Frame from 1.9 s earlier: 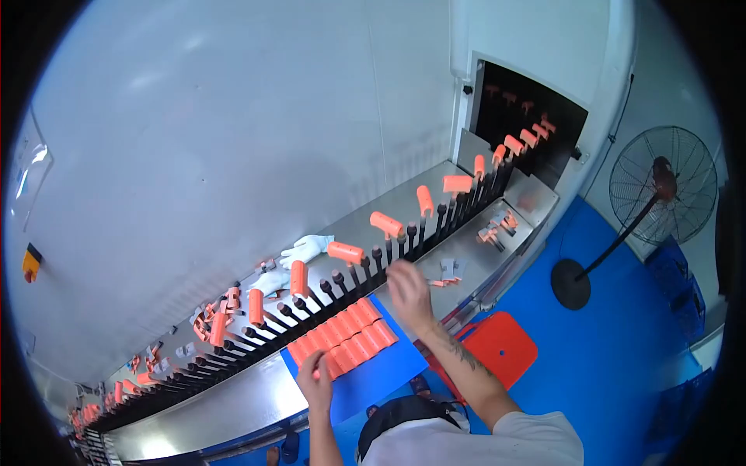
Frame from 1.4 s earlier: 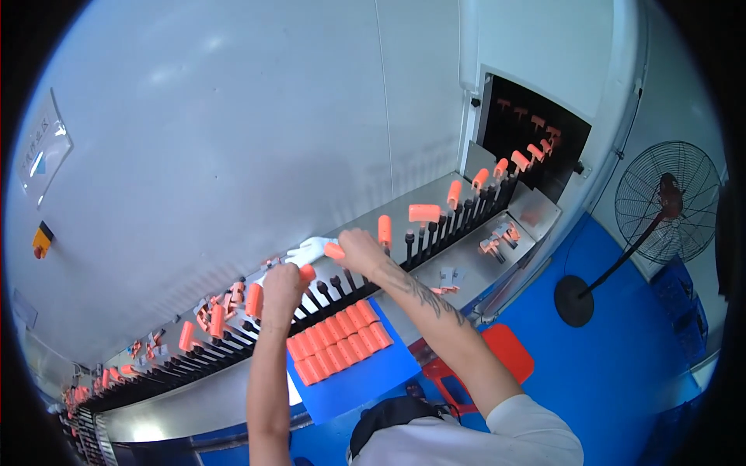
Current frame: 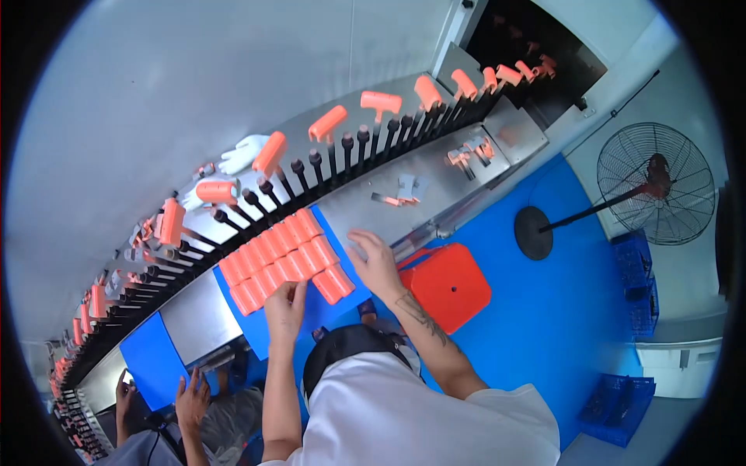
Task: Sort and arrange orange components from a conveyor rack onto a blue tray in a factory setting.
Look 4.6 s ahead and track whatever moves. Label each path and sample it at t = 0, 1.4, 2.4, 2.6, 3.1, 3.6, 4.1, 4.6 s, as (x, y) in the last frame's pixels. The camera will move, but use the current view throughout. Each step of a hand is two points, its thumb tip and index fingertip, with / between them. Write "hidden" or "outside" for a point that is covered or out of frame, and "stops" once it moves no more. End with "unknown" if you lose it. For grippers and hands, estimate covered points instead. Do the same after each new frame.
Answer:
orange component: (328, 122) (320, 299) (340, 288) stops
orange component: (269, 153) (308, 305) (327, 295) stops
orange component: hidden (329, 135) (305, 152) (281, 154) (287, 327) (298, 308) stops
orange component: hidden (274, 162) (260, 175) (222, 202) (273, 336) (287, 317) stops
orange component: hidden hidden hidden hidden hidden (335, 130) (288, 157) (269, 160)
orange component: hidden hidden hidden hidden hidden (287, 160) (240, 188) (143, 256)
left hand: (302, 282)/(298, 291) (306, 321)/(291, 310) (260, 182)/(244, 189) (209, 225)/(205, 222) (259, 351)/(251, 349) (279, 337)/(266, 327) (211, 211)/(201, 199) (141, 279)/(143, 279)
right hand: (349, 249)/(350, 237) (313, 324)/(311, 310) (317, 158)/(325, 151) (275, 166)/(287, 168) (270, 344)/(263, 327) (283, 337)/(278, 323) (280, 158)/(285, 155) (233, 189)/(239, 173)

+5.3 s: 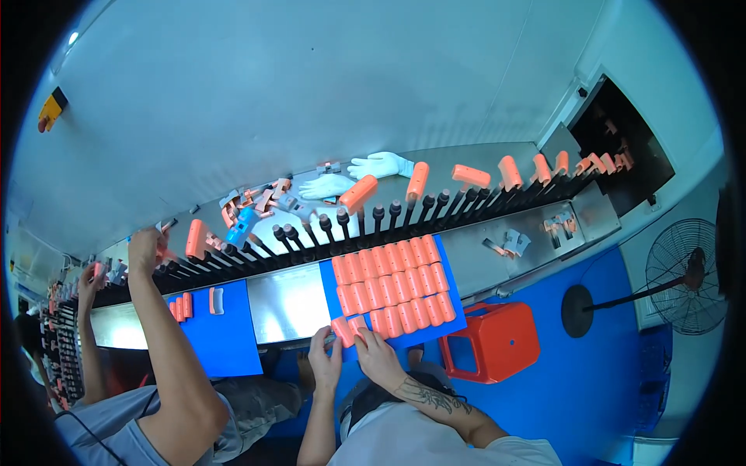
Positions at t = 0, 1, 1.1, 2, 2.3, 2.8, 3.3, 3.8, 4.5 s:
blue tray: (392, 299) (419, 301) (427, 308) outside outside outside outside outside (385, 358)
batch of orange components: (390, 275) (410, 280) (418, 291) outside outside outside outside hidden hidden
orange component: (445, 306) (474, 304) (485, 308) outside outside outside outside outside hidden
orange component: (432, 310) (463, 309) (474, 315) outside outside outside outside outside hidden
orange component: (420, 313) (452, 315) (463, 322) outside outside outside outside outside hidden
orange component: (407, 318) (439, 320) (451, 329) outside outside outside outside outside hidden
orange component: (393, 322) (432, 339) (448, 352) outside outside outside outside hidden hidden
orange component: (380, 325) (419, 345) (435, 358) outside outside outside outside outside hidden
orange component: (358, 329) (409, 364) (430, 380) outside outside outside hidden outside hidden
orange component: (343, 332) (393, 366) (414, 383) outside outside outside hidden hidden hidden
left hand: (338, 339)/(331, 326) (390, 389)/(376, 368) (414, 407)/(398, 388) outside outside outside outside outside (364, 448)/(347, 429)
right hand: (362, 350)/(358, 335) (499, 313)/(492, 304) (515, 319)/(508, 311) outside outside outside outside outside (468, 381)/(470, 352)

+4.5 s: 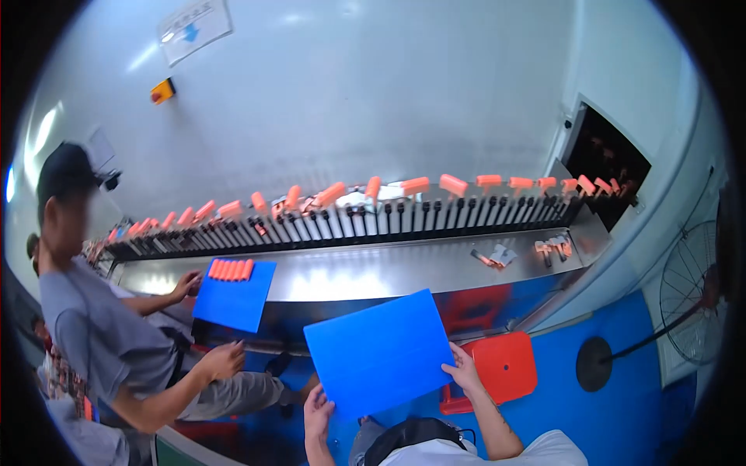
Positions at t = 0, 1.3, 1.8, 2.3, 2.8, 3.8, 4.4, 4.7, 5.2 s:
blue tray: (380, 354) (406, 298) stops
orange component: hidden (428, 212) (423, 251) (435, 295) (435, 272) stops
orange component: hidden (396, 211) (330, 238) (415, 292) (426, 271) stops
orange component: hidden hidden hidden hidden (479, 201) (461, 227) (414, 287) (419, 268) (417, 274)
orange component: hidden hidden hidden hidden (435, 205) (370, 215) (404, 284) (407, 269) (406, 275)
left hand: (334, 405)/(325, 383) (400, 207)/(399, 200) (359, 220)/(355, 217) (426, 283)/(420, 268) (441, 267)/(433, 251) (383, 207)/(379, 206) (410, 284)/(405, 273) (415, 268)/(409, 258) (417, 228)/(429, 211)
right hand: (440, 366)/(446, 342) (445, 205)/(447, 202) (444, 228)/(446, 216) (450, 285)/(454, 273) (450, 263)/(456, 253) (469, 214)/(472, 208) (424, 287)/(427, 280) (428, 268)/(427, 261) (491, 206)/(487, 194)

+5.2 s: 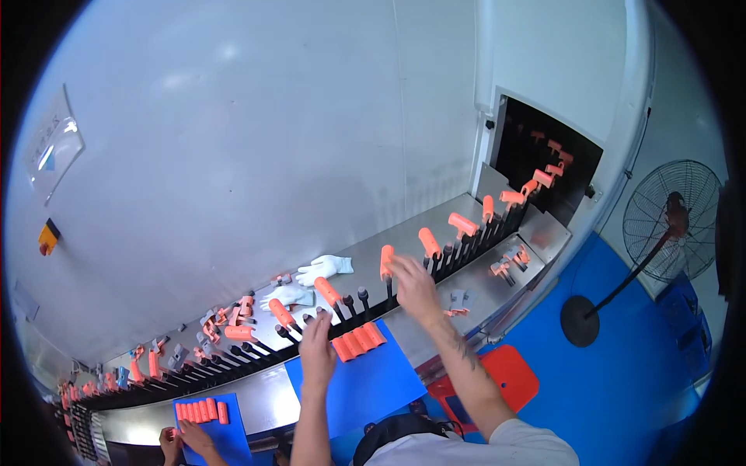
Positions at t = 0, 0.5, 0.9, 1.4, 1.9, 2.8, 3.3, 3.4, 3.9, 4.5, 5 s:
orange component: (387, 261) (342, 287) (361, 378) (333, 369) (331, 354) stops
orange component: (328, 291) (284, 312) (342, 394) (322, 373) (320, 359) stops
orange component: hidden hidden hidden hidden (380, 266) (362, 266) (336, 394) (330, 398) (306, 361) hidden hidden
orange component: hidden hidden hidden hidden (334, 284) (256, 316) (307, 398) (309, 400) (297, 368) stops
orange component: hidden hidden hidden hidden hidden hidden hidden hidden hidden (434, 227) (382, 258)
orange component: hidden hidden hidden hidden hidden hidden hidden hidden hidden (397, 248) (345, 278)
left hand: (323, 338)/(327, 317) (283, 321)/(274, 321) (333, 398)/(334, 387) (327, 383)/(314, 373) (319, 380)/(306, 369) (273, 322)/(271, 319) (303, 406)/(294, 394) (308, 409)/(296, 399) (294, 380)/(289, 370) (306, 381)/(297, 371) (344, 293)/(334, 291)
right hand: (395, 281)/(385, 269) (346, 291)/(348, 286) (362, 381)/(362, 366) (340, 385)/(333, 374) (361, 364)/(356, 352) (365, 283)/(365, 268) (342, 408)/(332, 397) (337, 413)/(326, 402) (306, 380)/(302, 370) (332, 377)/(326, 364) (382, 264)/(388, 256)

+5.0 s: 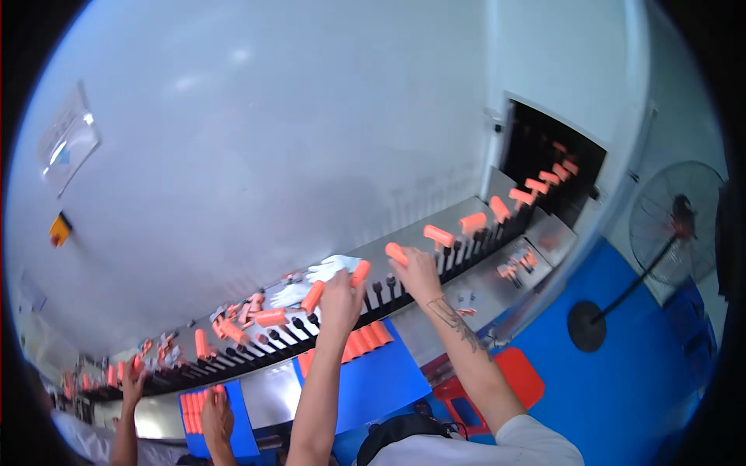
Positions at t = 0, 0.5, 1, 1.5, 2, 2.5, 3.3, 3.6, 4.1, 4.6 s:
orange component: (397, 254) (411, 284) (402, 366) (394, 351) stops
orange component: (360, 273) (307, 327) (383, 370) (385, 352) stops
orange component: hidden hidden hidden (432, 239) (395, 265) (387, 354) (374, 356) (372, 363) stops
orange component: hidden hidden hidden (394, 257) (359, 275) (338, 376) (361, 361) (361, 368) stops
orange component: hidden hidden hidden hidden hidden hidden hidden (412, 246) (363, 273) (348, 388)
orange component: hidden hidden hidden hidden hidden hidden hidden (369, 264) (325, 285) (333, 399)
left hand: (359, 284)/(350, 282) (295, 340)/(291, 333) (380, 375)/(376, 364) (387, 356)/(379, 343) (338, 297)/(338, 297) (323, 384)/(317, 371) (362, 373)/(358, 363) (348, 362)/(348, 357) (325, 295)/(318, 293) (323, 398)/(326, 385)
right hand: (397, 258)/(403, 251) (390, 301)/(392, 287) (399, 372)/(399, 359) (405, 335)/(404, 324) (383, 279)/(390, 269) (376, 364)/(376, 351) (376, 370)/(373, 360) (405, 329)/(405, 315) (369, 280)/(369, 273) (351, 391)/(345, 378)

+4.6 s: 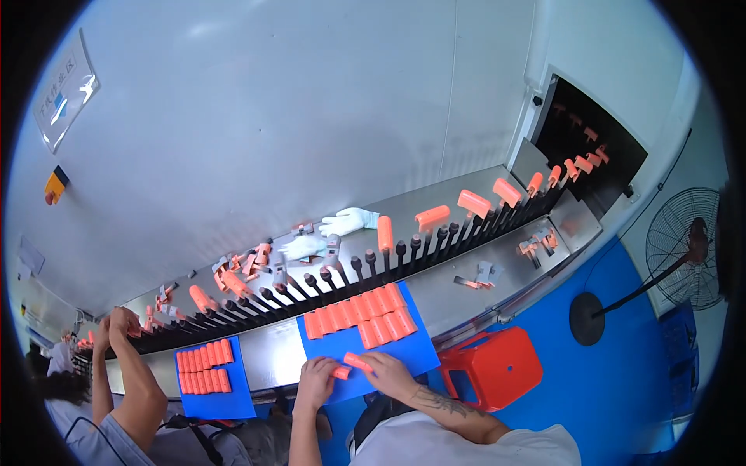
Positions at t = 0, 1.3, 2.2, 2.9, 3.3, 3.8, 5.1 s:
orange component: (358, 362) (357, 343) stops
orange component: (339, 373) (345, 346) stops
orange component: hidden (393, 245) (333, 374) (334, 351) (337, 353) stops
orange component: hidden (351, 250) (318, 371) (321, 356) stops
orange component: hidden hidden hidden (423, 225) (423, 225) (374, 242) (437, 355)
orange component: hidden hidden hidden (376, 244) (376, 244) (333, 257) (425, 360)
left hand: (331, 375)/(336, 361) (359, 260)/(347, 260) (314, 382)/(316, 369) (325, 369)/(312, 356) (374, 322)/(369, 311) (340, 273)/(330, 267) (416, 320)/(418, 303)
right hand: (365, 370)/(360, 356) (391, 254)/(400, 244) (347, 388)/(343, 377) (339, 370)/(335, 358) (430, 265)/(427, 268) (392, 254)/(393, 252) (457, 289)/(456, 278)

